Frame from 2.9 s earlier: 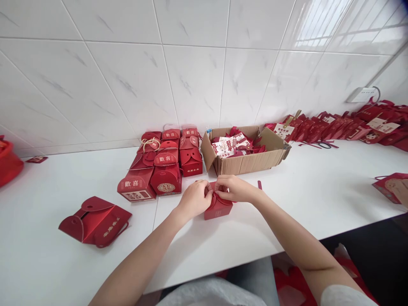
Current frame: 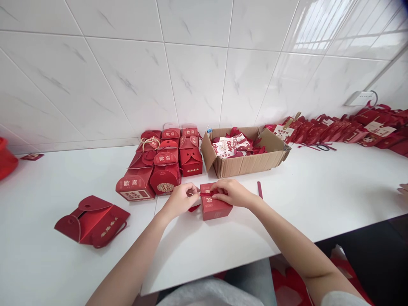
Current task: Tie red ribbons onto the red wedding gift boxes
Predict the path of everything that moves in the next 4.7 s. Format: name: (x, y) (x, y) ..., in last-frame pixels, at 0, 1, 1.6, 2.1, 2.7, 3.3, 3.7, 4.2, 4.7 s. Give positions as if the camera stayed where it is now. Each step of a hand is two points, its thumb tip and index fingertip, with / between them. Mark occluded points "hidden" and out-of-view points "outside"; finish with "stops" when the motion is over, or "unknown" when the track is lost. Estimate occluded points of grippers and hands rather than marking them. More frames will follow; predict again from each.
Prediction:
red wedding gift box: (215, 203) (215, 203) (200, 204) (200, 205) (197, 210) (206, 213) (207, 215) (210, 218) (214, 207)
red satin ribbon: (206, 195) (209, 194) (204, 199) (203, 201) (205, 193) (212, 184) (214, 184) (219, 184) (223, 187)
left hand: (199, 194)/(194, 198) (199, 194)/(195, 198) (189, 191)/(183, 195) (178, 208)/(171, 219) (168, 178)/(174, 180) (202, 186)/(207, 158) (204, 177)/(213, 156) (204, 165)/(211, 148) (183, 151)/(180, 133)
right hand: (213, 196)/(210, 192) (220, 196)/(216, 193) (233, 195)/(232, 190) (228, 206)/(221, 212) (242, 170)/(244, 173) (230, 158)/(228, 157) (231, 155)/(229, 156) (241, 152)/(239, 155) (279, 147)/(277, 145)

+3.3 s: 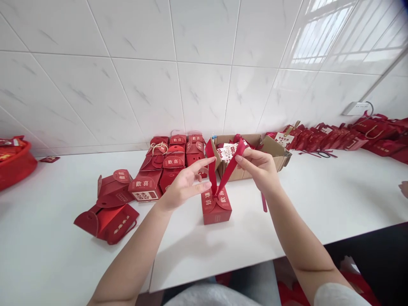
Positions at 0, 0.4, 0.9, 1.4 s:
red wedding gift box: (216, 206) (217, 206) (220, 209) (224, 200)
red satin ribbon: (221, 181) (223, 180) (227, 180) (231, 183)
left hand: (212, 182)/(216, 159) (215, 173)/(222, 156) (215, 163)/(220, 149) (196, 152)/(194, 137)
right hand: (236, 158)/(235, 158) (238, 155)/(235, 156) (246, 152)/(244, 156) (279, 149)/(276, 147)

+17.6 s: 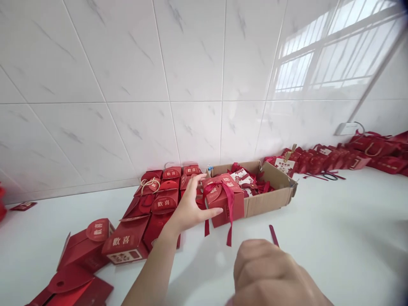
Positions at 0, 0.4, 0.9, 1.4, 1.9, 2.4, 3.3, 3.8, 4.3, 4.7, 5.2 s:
red wedding gift box: (224, 200) (217, 266) (208, 270) (214, 280) (210, 287) (207, 294) outside outside outside (201, 305) outside
red satin ribbon: (227, 194) (225, 266) (215, 270) (218, 282) (216, 285) (212, 296) outside (218, 305) (218, 287) (213, 283) (222, 290)
left hand: (221, 209)/(209, 176) (215, 284)/(208, 238) (201, 281)/(196, 254) (202, 284)/(206, 276) (202, 276)/(204, 273) (205, 275)/(201, 279) (197, 285)/(187, 291) (190, 280)/(184, 293) (191, 278)/(183, 294) (189, 276)/(181, 290) (194, 272)/(186, 284)
right hand: outside (238, 234)/(234, 227) (229, 259)/(226, 240) (234, 255)/(229, 252) (229, 261)/(225, 259) (229, 264)/(226, 260) (211, 289)/(221, 287) (222, 291)/(211, 282) (224, 274)/(207, 278) (225, 276)/(204, 280) (226, 285)/(214, 287)

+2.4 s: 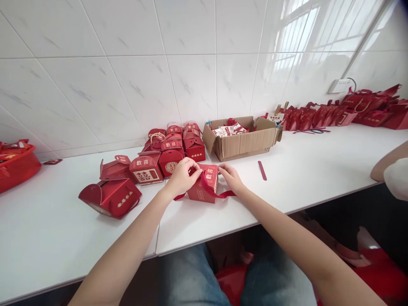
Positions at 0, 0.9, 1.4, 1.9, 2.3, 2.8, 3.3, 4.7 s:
red satin ribbon: (207, 184) (206, 185) (210, 181) (210, 174) (207, 173) (213, 174) (219, 180) (215, 179)
left hand: (201, 170)/(199, 173) (196, 174)/(189, 178) (191, 171)/(187, 177) (192, 171)/(187, 177) (191, 171)/(186, 177) (193, 167)/(189, 172) (195, 165)/(190, 171) (195, 164)/(189, 169)
right hand: (219, 168)/(218, 171) (206, 177)/(213, 175) (213, 174)/(205, 172) (215, 168)/(203, 170) (215, 170)/(201, 172) (216, 172)/(207, 172) (218, 173)/(205, 177) (218, 175)/(201, 178)

